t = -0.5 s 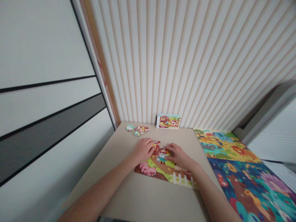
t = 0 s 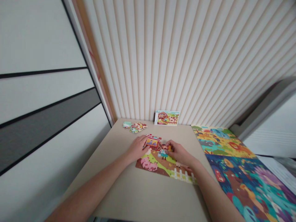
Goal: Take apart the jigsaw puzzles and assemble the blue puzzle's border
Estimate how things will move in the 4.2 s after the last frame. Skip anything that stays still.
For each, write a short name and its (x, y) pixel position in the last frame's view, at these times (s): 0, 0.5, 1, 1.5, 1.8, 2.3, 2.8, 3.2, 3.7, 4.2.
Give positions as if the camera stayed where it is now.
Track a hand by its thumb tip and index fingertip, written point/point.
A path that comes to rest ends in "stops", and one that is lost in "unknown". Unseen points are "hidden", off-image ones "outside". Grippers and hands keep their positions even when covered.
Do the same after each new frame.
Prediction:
farm jigsaw puzzle: (164, 163) (167, 161) (170, 160) (171, 162) (171, 163) (171, 165) stops
left hand: (149, 146)/(151, 138) (149, 146)/(152, 136) (151, 144)/(151, 137) (151, 141)/(151, 134) (154, 144)/(154, 142) (145, 142)/(146, 139) (149, 157)/(150, 146) (150, 152)/(152, 142) (150, 147)/(150, 136) (150, 142)/(146, 133)
right hand: (167, 152)/(167, 149) (168, 152)/(166, 149) (167, 147)/(166, 142) (161, 150)/(160, 138) (160, 151)/(161, 137) (159, 152)/(158, 142) (157, 153)/(157, 142) (160, 150)/(160, 146) (162, 148)/(161, 144) (159, 157)/(156, 147)

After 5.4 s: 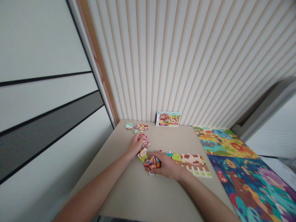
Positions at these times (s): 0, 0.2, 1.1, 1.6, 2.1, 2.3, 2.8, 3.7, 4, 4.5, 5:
bunch of red barn puzzle pieces: (145, 142) (145, 141) (155, 149) (132, 132) (128, 132) stops
left hand: (144, 135)/(145, 136) (149, 143)/(149, 138) (158, 155)/(159, 144) (134, 133)/(133, 126) (130, 132)/(125, 124) (132, 131)/(126, 124) (158, 158)/(160, 148) (162, 163)/(160, 158) (162, 164)/(159, 159) (156, 153)/(157, 146) (155, 148)/(155, 141)
right hand: (151, 173)/(147, 156) (153, 167)/(151, 157) (158, 153)/(157, 142) (164, 164)/(162, 147) (161, 156)/(159, 148) (160, 165)/(160, 148) (161, 161)/(160, 144) (165, 147)/(166, 143) (171, 140)/(170, 139) (170, 160)/(168, 152) (171, 174)/(166, 160)

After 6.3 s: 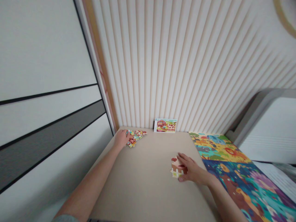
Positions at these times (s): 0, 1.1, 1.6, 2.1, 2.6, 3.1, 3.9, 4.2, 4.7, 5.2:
farm jigsaw puzzle: (178, 168) (161, 156) (166, 157) (164, 158) (161, 155) (151, 146) hidden hidden hidden hidden
blue forest jigsaw puzzle: (245, 191) (245, 191) (245, 191) (245, 191) (245, 191) (245, 191) (253, 194) (250, 193) (181, 183) (171, 173)
left hand: (130, 132)/(129, 131) (156, 153)/(160, 145) (158, 158)/(161, 150) (160, 164)/(163, 151) (159, 160)/(160, 148) (149, 148)/(151, 139) (147, 149)/(150, 146) (150, 152)/(152, 151) (154, 157)/(157, 152) (153, 158)/(155, 153)
right hand: (181, 181)/(177, 157) (164, 162)/(163, 150) (177, 149)/(172, 149) (168, 161)/(165, 151) (167, 151)/(167, 144) (162, 159)/(160, 148) (207, 187)/(204, 175) (228, 200)/(233, 187) (149, 197)/(158, 177) (178, 158)/(177, 151)

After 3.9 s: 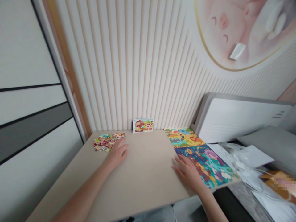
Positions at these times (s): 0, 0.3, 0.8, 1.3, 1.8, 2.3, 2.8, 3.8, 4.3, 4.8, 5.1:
blue forest jigsaw puzzle: (204, 163) (204, 165) (157, 171) (149, 166) (150, 169) stops
left hand: (126, 150)/(129, 146) (129, 152)/(132, 151) (133, 156)/(136, 151) (133, 157)/(134, 152) (131, 155)/(132, 149) (132, 155)/(131, 150) (130, 153)/(131, 146) (131, 151)/(133, 145) (129, 147)/(133, 144) (135, 154)/(136, 148) (135, 155)/(138, 148)
right hand: (178, 168)/(176, 160) (192, 174)/(195, 164) (130, 192)/(138, 173) (155, 152)/(154, 146) (164, 151)/(165, 146) (165, 149)/(165, 146) (164, 149)/(162, 144) (166, 149)/(164, 146) (165, 147)/(162, 143) (161, 149)/(160, 142) (161, 150)/(160, 143)

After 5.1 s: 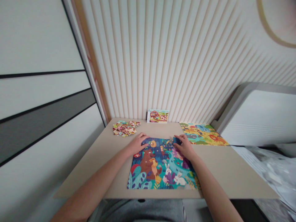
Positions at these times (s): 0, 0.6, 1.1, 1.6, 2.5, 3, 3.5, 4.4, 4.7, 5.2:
blue forest jigsaw puzzle: (162, 162) (161, 164) (160, 164) (160, 165) (160, 167) (159, 167) (160, 168) (160, 168) (159, 170) (158, 165)
bunch of blue puzzle pieces: (145, 141) (147, 142) (151, 143) (151, 144) (147, 139) (149, 149) (151, 148) (152, 147) (151, 146) (146, 140)
bunch of blue puzzle pieces: (177, 141) (170, 144) (162, 144) (159, 145) (162, 147) (162, 149) (165, 148) (168, 148) (168, 149) (168, 146)
left hand: (149, 144)/(151, 138) (149, 143)/(151, 139) (154, 147)/(156, 135) (154, 148)/(157, 136) (152, 143)/(150, 137) (154, 156)/(156, 144) (154, 156)/(153, 147) (154, 150)/(152, 145) (153, 148)/(151, 145) (150, 140)/(146, 140)
right hand: (175, 143)/(174, 136) (167, 147)/(166, 138) (160, 148)/(159, 137) (159, 149)/(155, 141) (160, 151)/(158, 140) (161, 153)/(157, 142) (163, 152)/(161, 147) (168, 152)/(165, 144) (168, 153)/(164, 145) (166, 148)/(159, 145)

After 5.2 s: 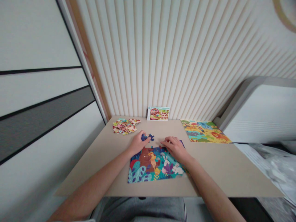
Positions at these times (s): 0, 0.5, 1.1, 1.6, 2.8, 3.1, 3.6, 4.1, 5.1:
bunch of blue puzzle pieces: (147, 138) (148, 145) (150, 150) (151, 150) (151, 147) (155, 150) (154, 147) (153, 144) (142, 140)
bunch of blue puzzle pieces: (168, 144) (175, 139) (178, 146) (177, 142) (175, 138) (173, 137) (172, 135) (165, 143) (165, 150)
left hand: (150, 138)/(146, 138) (154, 147)/(150, 144) (155, 158)/(153, 149) (156, 157)/(153, 148) (156, 149)/(155, 145) (160, 155)/(159, 148) (158, 148)/(156, 150) (158, 147)/(156, 143) (147, 140)/(145, 139)
right hand: (167, 146)/(160, 143) (174, 139)/(174, 133) (178, 151)/(177, 138) (176, 147)/(175, 138) (175, 139)/(175, 135) (172, 138)/(174, 134) (173, 137)/(175, 131) (164, 145)/(163, 136) (164, 155)/(161, 145)

